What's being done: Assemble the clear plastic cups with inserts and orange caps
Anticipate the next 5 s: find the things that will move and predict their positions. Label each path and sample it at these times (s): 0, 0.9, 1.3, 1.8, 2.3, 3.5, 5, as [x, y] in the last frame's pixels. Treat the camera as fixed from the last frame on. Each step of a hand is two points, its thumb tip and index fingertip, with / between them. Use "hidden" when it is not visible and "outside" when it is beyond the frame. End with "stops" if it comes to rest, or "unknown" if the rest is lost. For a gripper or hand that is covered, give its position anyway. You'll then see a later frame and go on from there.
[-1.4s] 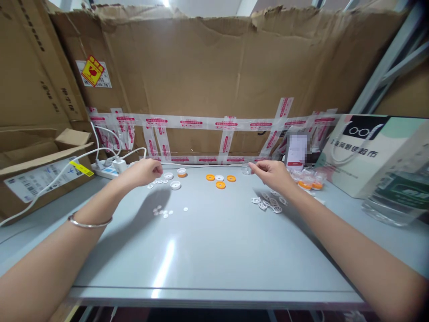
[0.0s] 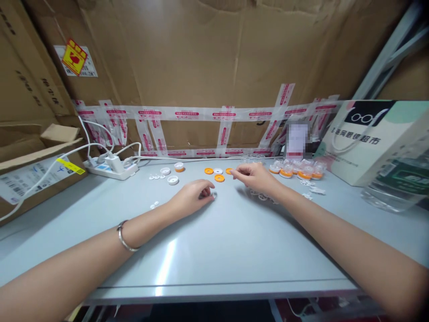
orange round cap: [219, 178] [219, 175] [218, 175] [210, 184] [211, 190] stops
left hand: [213, 198]/[214, 190] [160, 166]/[162, 168] [153, 168]/[156, 169] [161, 179]/[168, 176] [164, 183]/[169, 178] [135, 188]/[133, 193] [208, 187]/[210, 190]
right hand: [230, 171]/[236, 182] [220, 180]/[224, 174] [218, 178]/[220, 175] [212, 190]/[209, 184] [214, 196]/[212, 191] [217, 194]/[216, 188] [210, 192]/[209, 188]

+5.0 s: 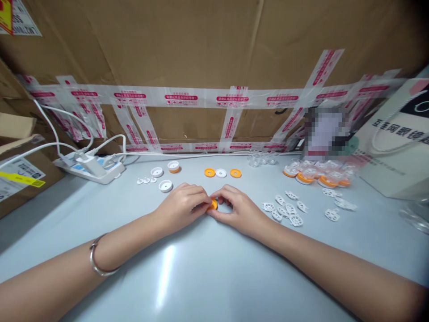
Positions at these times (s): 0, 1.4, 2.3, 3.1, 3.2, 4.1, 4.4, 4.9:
left hand: [209, 205]/[211, 207] [200, 214]/[212, 206] [196, 216]/[211, 204] [196, 215]/[211, 203] [195, 215]/[211, 203] [196, 215]/[213, 206] [195, 217]/[210, 208] [170, 191]/[175, 195]

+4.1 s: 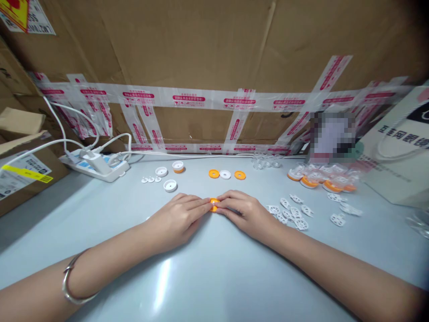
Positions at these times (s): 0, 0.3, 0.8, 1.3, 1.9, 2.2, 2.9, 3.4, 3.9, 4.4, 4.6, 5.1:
tiny white gear: hidden hidden [182, 224] [183, 224] [200, 208] [209, 205] [211, 210] [210, 209] [209, 210] [206, 208] stops
tiny white gear: hidden hidden [162, 230] hidden hidden hidden hidden hidden hidden hidden hidden [224, 249]
left hand: [202, 216]/[219, 207] [201, 218]/[216, 209] [176, 191]/[181, 195] [182, 226]/[184, 226] [191, 207]/[199, 210] [205, 205]/[209, 208] [198, 204]/[206, 207] [191, 214]/[211, 215] [164, 227]/[164, 225] [165, 219]/[169, 228] [205, 238]/[216, 240] [208, 257]/[225, 257]
right hand: [217, 210]/[212, 209] [218, 210]/[214, 212] [220, 210]/[214, 208] [219, 213]/[213, 198] [219, 214]/[213, 199] [219, 216]/[213, 195] [217, 215]/[214, 199] [217, 216]/[211, 203] [216, 219]/[211, 204] [234, 231]/[225, 232] [230, 275]/[212, 275] [233, 246]/[216, 249]

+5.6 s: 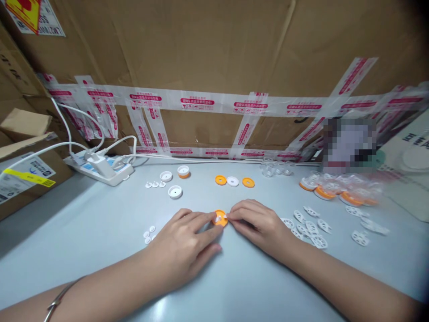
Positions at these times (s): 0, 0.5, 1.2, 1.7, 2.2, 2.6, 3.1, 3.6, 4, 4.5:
white round housing: [175, 191] [175, 191] [175, 191] [175, 191] [175, 191] [174, 190] [174, 187] [212, 212] [221, 206] [220, 208]
left hand: [218, 247]/[226, 232] [217, 244]/[228, 231] [215, 243]/[227, 232] [208, 228]/[213, 232] [207, 232]/[216, 225] [178, 193]/[176, 181] [181, 191]/[182, 188] [209, 207]/[210, 213] [218, 205]/[220, 204] [218, 208]/[219, 209]
right hand: [234, 219]/[228, 221] [231, 225]/[222, 223] [232, 226]/[223, 226] [232, 228]/[226, 212] [258, 186]/[258, 177] [254, 186]/[252, 182] [253, 190]/[249, 186] [228, 213]/[219, 205] [226, 210]/[228, 210] [225, 212]/[227, 210]

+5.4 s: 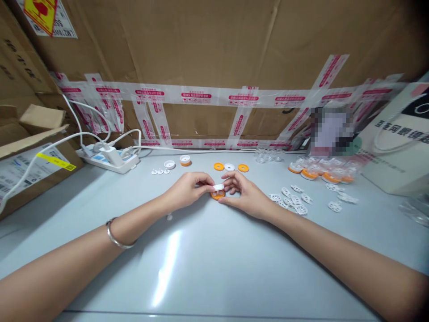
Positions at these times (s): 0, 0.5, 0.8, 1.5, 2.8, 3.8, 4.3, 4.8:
white perforated insert: hidden hidden hidden hidden [336, 187] hidden [229, 179] [220, 186]
left hand: [216, 187]/[217, 191] [213, 189]/[215, 197] [214, 193]/[216, 198] [214, 193]/[219, 197] [207, 198]/[217, 202] [208, 199]/[217, 202] [218, 193]/[224, 174] [218, 191]/[228, 180]
right hand: [220, 200]/[221, 180] [219, 200]/[222, 180] [218, 200]/[222, 180] [220, 200]/[224, 183] [338, 185]/[339, 184] unknown

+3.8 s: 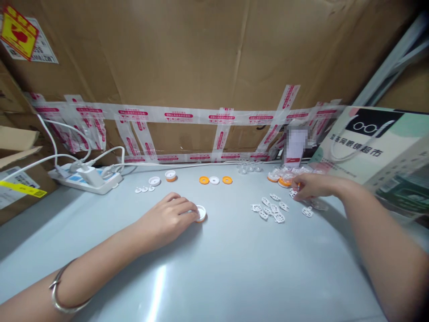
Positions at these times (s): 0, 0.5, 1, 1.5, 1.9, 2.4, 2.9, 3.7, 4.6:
white perforated insert: hidden [208, 196] [200, 204] [185, 184] [189, 189] [208, 220] [203, 212] [202, 205] [203, 210]
white perforated insert: [265, 201] [265, 201] [265, 201] [265, 201] [265, 200] [212, 208] [208, 202] [205, 204] [205, 205]
left hand: [191, 216]/[200, 218] [199, 211]/[203, 192] [198, 209]/[206, 198] [187, 187]/[183, 170] [190, 193]/[187, 176] [206, 229]/[220, 199] [201, 221]/[212, 193] [200, 212]/[209, 197] [206, 221]/[211, 192]

